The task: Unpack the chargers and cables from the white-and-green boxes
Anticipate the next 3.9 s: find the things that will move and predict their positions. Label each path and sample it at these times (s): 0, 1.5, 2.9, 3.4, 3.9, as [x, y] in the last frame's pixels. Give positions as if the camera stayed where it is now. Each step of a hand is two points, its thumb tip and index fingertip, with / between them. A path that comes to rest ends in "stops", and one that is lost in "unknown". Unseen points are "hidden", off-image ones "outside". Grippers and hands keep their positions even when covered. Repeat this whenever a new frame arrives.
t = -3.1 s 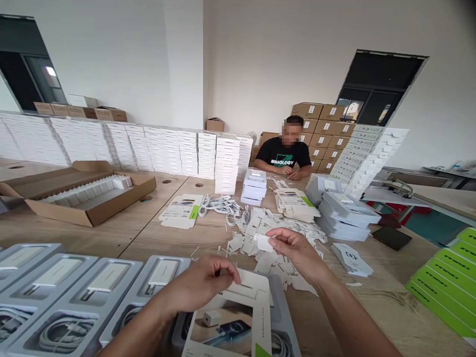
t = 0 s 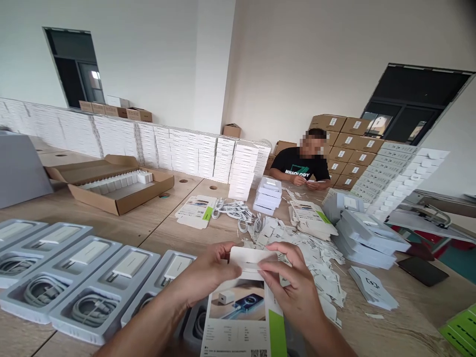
white-and-green charger box: [244, 307] [250, 308] [258, 294] [264, 279] [258, 279]
left hand: [249, 272]/[251, 263] [255, 268]/[253, 261] [250, 274]/[280, 300] [252, 263]/[257, 256] [245, 244]/[235, 223]
right hand: [268, 267]/[260, 269] [273, 266]/[269, 249] [289, 259]/[297, 274] [280, 257]/[267, 265] [282, 255]/[279, 230]

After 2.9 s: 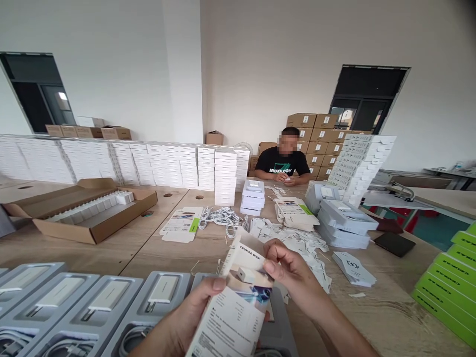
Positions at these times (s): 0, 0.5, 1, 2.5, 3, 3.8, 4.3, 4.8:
white-and-green charger box: [237, 300] [245, 283] [239, 285] [233, 321] [233, 309] [233, 324] [224, 264] [201, 228]
left hand: [225, 282]/[258, 301] [231, 270]/[238, 262] [221, 252]/[214, 232] [231, 281]/[235, 267] [227, 268]/[231, 258] [228, 289]/[234, 275] [197, 235]/[196, 232] [176, 229]/[182, 224]
right hand: [264, 259]/[275, 272] [257, 259]/[249, 268] [260, 256]/[258, 232] [254, 271]/[257, 277] [257, 264]/[253, 281] [250, 279]/[248, 277] [272, 242]/[264, 240] [287, 244]/[287, 243]

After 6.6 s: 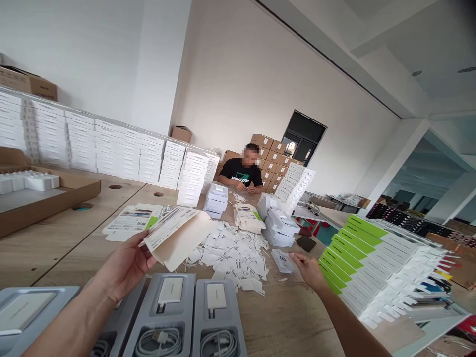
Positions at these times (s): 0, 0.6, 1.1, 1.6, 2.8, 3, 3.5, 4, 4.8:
white-and-green charger box: [176, 236] [189, 239] [190, 233] [185, 226] [202, 232] [207, 272] [199, 264] [197, 276] [195, 294]
tray with charger and cable: [217, 319] [217, 319] [217, 319] [238, 284] hidden hidden hidden hidden hidden
small white leaflet: [283, 260] [223, 232] hidden hidden hidden hidden hidden hidden hidden
left hand: [152, 233]/[159, 225] [159, 239]/[158, 237] [160, 240]/[160, 234] [162, 243]/[157, 237] [179, 248]/[188, 237] [183, 248]/[180, 229] [184, 254]/[180, 246] [190, 261]/[189, 252] [196, 264]/[197, 242]
right hand: [290, 254]/[288, 255] [245, 240]/[236, 237] [230, 305]/[217, 269] [248, 288]/[239, 252] [232, 232]/[240, 218] [233, 239]/[232, 223] unknown

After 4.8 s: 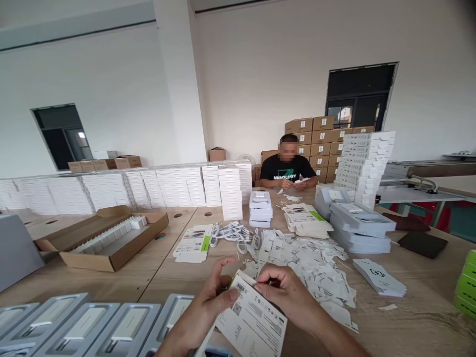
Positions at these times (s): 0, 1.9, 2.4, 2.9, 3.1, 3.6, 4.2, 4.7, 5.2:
white-and-green charger box: [247, 322] [237, 265] outside outside [463, 326] [459, 328] stops
right hand: [256, 284]/[258, 291] [251, 321]/[258, 248] outside outside outside [363, 263]/[369, 253] [327, 252]/[326, 241] unknown

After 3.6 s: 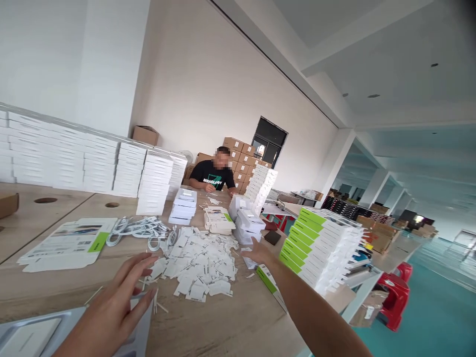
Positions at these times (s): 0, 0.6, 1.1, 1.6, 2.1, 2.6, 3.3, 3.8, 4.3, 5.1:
white-and-green charger box: hidden hidden hidden hidden hidden hidden hidden [216, 216] [213, 216] [135, 295]
tray with charger and cable: hidden hidden outside outside [103, 337] [96, 307] stops
left hand: [152, 289]/[158, 258] [145, 285]/[152, 261] [118, 277]/[127, 262] outside outside [179, 279]/[188, 263] [166, 283]/[176, 279] [162, 276]/[171, 275] [159, 276]/[166, 276] [130, 267]/[144, 266]
right hand: [247, 251]/[251, 244] [229, 244]/[231, 236] unknown

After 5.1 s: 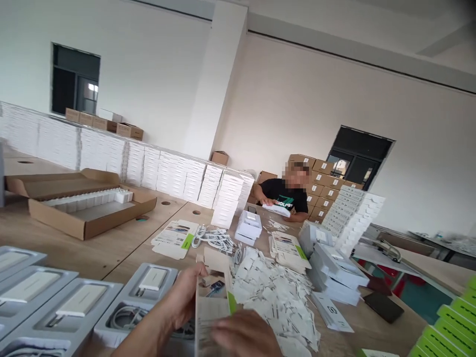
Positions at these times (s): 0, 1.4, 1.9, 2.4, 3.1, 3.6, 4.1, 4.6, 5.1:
white-and-green charger box: [214, 305] outside outside outside outside outside outside outside outside
small white cardboard tab: hidden hidden hidden hidden hidden hidden [270, 295] [271, 290] [252, 324]
left hand: [211, 274]/[221, 277] [234, 324]/[236, 314] [237, 332]/[244, 327] [239, 340]/[249, 332] [228, 292]/[236, 299] [231, 340]/[236, 337] outside [238, 350]/[252, 342] outside

